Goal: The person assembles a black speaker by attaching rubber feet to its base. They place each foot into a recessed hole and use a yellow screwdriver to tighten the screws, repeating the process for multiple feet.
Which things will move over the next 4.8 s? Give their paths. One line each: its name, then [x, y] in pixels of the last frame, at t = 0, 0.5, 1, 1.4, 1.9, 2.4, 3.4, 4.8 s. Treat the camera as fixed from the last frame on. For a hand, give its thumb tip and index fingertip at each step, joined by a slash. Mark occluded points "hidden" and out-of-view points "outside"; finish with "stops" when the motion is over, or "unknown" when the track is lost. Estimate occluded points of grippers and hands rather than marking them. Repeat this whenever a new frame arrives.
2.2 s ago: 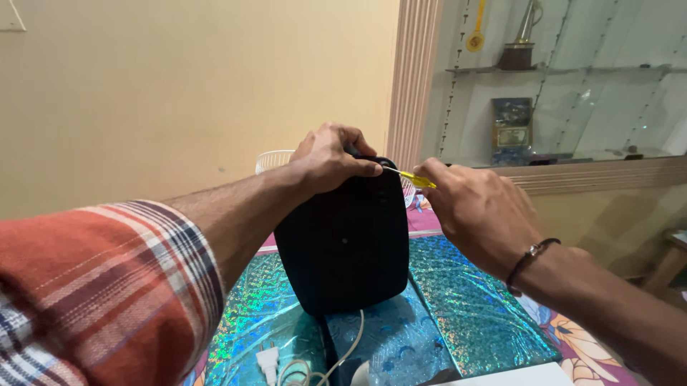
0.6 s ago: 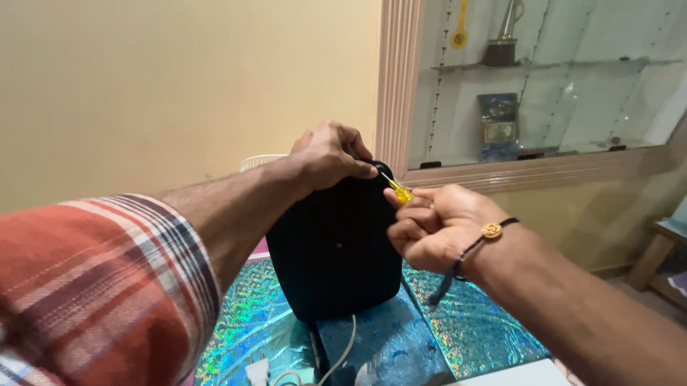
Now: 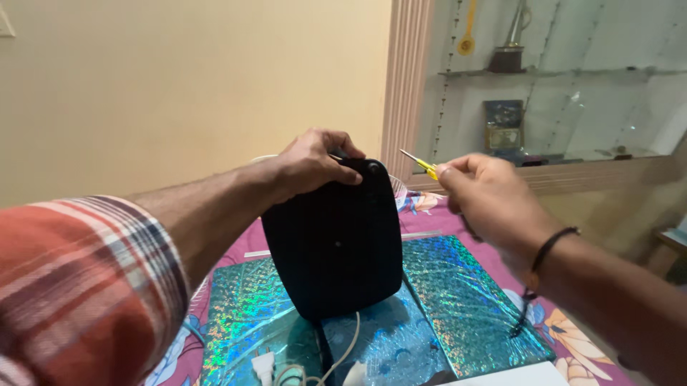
yellow screwdriver: [430, 169] [409, 182] [409, 180] [406, 179] [393, 177] [394, 176] [402, 177] [408, 177]
right hand: [442, 167]/[435, 179] [412, 189]/[424, 183] [411, 189]/[421, 181] [411, 188]/[419, 182] [415, 185]/[412, 183] [413, 185]/[414, 182] [408, 178]/[420, 190] [416, 184]/[415, 171]

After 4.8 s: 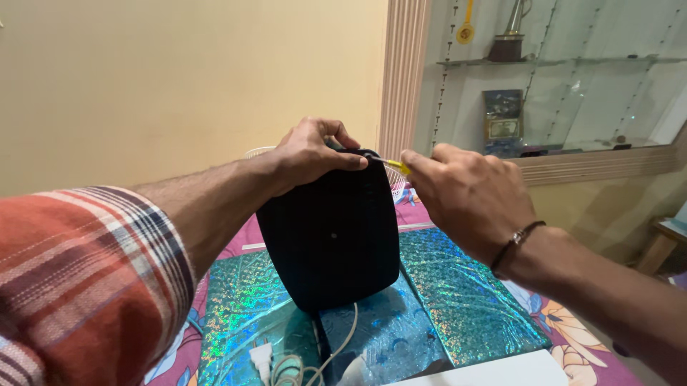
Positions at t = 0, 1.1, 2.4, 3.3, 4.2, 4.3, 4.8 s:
yellow screwdriver: [400, 167] [385, 166] [395, 185] [404, 174] [377, 167] [380, 165] [399, 165]
right hand: [408, 174]/[408, 161] [400, 176]/[408, 175] [408, 180]/[389, 188] [404, 180]/[407, 173] [385, 183]/[400, 188] [382, 184]/[405, 187] [406, 170]/[406, 172]

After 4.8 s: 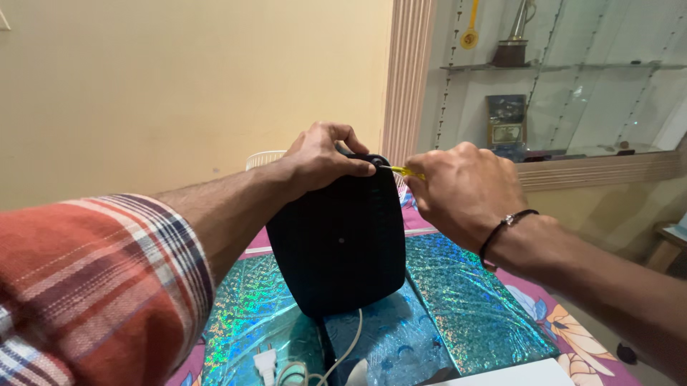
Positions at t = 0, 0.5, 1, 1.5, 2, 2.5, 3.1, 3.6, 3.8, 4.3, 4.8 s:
yellow screwdriver: [406, 172] [397, 174] [394, 172] [403, 176] [470, 214] [503, 290] [462, 303] [467, 302] [472, 300] [476, 312] [476, 312]
black appliance base: [340, 239] [338, 242] [339, 241] [338, 240] [336, 236] [333, 234] [325, 241] stops
left hand: [372, 172]/[361, 157] [370, 175]/[360, 159] [368, 170]/[359, 158] [370, 171]/[359, 157] [366, 177]/[358, 151] [365, 242]/[350, 181] [382, 335]/[359, 308] [403, 318]/[380, 291] [412, 315]/[393, 288] [490, 330]/[470, 300] [652, 385]/[630, 353]
right hand: [413, 177]/[412, 179] [407, 183]/[422, 190] [402, 180]/[403, 198] [407, 168]/[399, 176] [478, 206]/[456, 225] [507, 300]/[500, 294] [473, 313]/[475, 310] [471, 311]/[473, 298] [476, 316]/[478, 297] [562, 349]/[557, 336] outside

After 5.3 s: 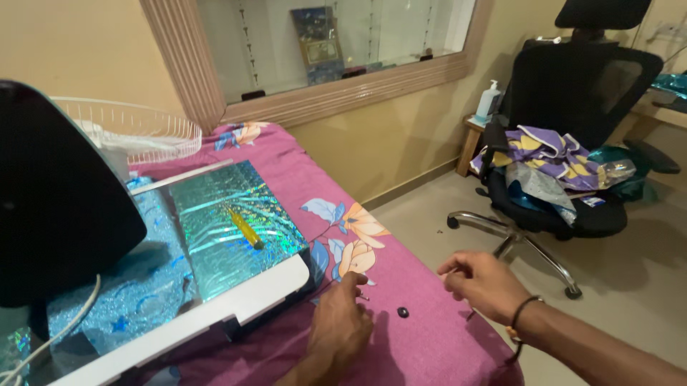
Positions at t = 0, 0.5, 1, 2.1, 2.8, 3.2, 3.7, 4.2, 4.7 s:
black rubber foot: [367, 327] [367, 327] hidden hidden hidden hidden [233, 238] [30, 228] outside
small metal screw: hidden [362, 297] hidden hidden hidden [379, 242] [268, 222] [65, 195] outside
left hand: [365, 307]/[362, 280] [333, 335]/[325, 301] [307, 359]/[298, 316] [373, 318]/[369, 299] [370, 318]/[366, 314] [390, 290]/[378, 283] [232, 237]/[241, 227] [38, 230]/[52, 219] outside
right hand: [446, 279]/[440, 278] [402, 293]/[397, 285] [353, 331]/[338, 322] [424, 258]/[425, 256] [410, 254]/[412, 257] [384, 244]/[388, 243] [279, 219]/[279, 221] [86, 191]/[94, 190] outside

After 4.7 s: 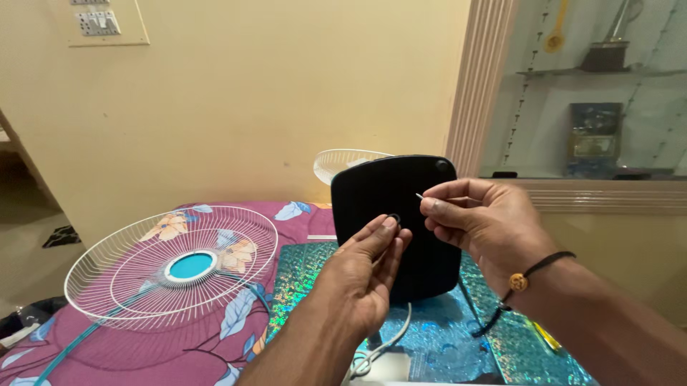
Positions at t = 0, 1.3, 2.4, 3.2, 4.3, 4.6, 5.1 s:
black rubber foot: [394, 220] [419, 210] [395, 209] [401, 193] [355, 185] stops
small metal screw: [420, 196] [422, 210] [395, 208] [399, 190] [352, 183] stops
left hand: [387, 225]/[387, 221] [415, 215]/[419, 210] [394, 214]/[394, 209] [351, 190]/[328, 150] [366, 197]/[375, 173] [358, 197]/[372, 169] [366, 203]/[370, 172]
right hand: [429, 203]/[429, 199] [428, 212]/[432, 213] [401, 212]/[399, 214] [405, 195]/[403, 197] [363, 186]/[363, 185] [360, 184]/[365, 185] [363, 180]/[366, 180]

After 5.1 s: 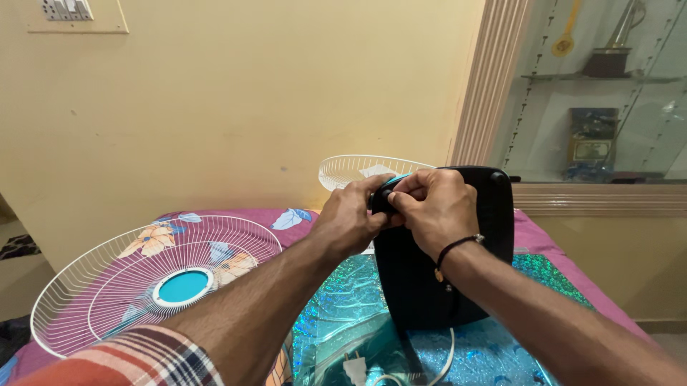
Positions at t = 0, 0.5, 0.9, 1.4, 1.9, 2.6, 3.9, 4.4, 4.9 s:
yellow screwdriver: hidden hidden hidden hidden [585, 344] [568, 337] [446, 242] [430, 231] [431, 231]
black appliance base: [444, 249] [447, 250] [442, 250] [445, 264] [475, 265] [486, 272] [457, 260] [451, 256] [450, 258]
small metal screw: [388, 196] [387, 198] [390, 199] [390, 199] [390, 199] [390, 199] [390, 199] [399, 201] [401, 202]
left hand: [395, 220]/[395, 183] [391, 205]/[393, 178] [390, 198]/[389, 171] [387, 198]/[387, 176] [388, 208]/[371, 174] [395, 238]/[355, 185] [400, 214]/[399, 179] stops
right hand: [393, 193]/[395, 193] [395, 199]/[400, 204] [414, 219]/[410, 219] [570, 308]/[567, 309] [585, 331]/[580, 323] [567, 359]/[581, 340] [444, 243]/[443, 227] [438, 239]/[434, 222] [439, 238]/[435, 226]

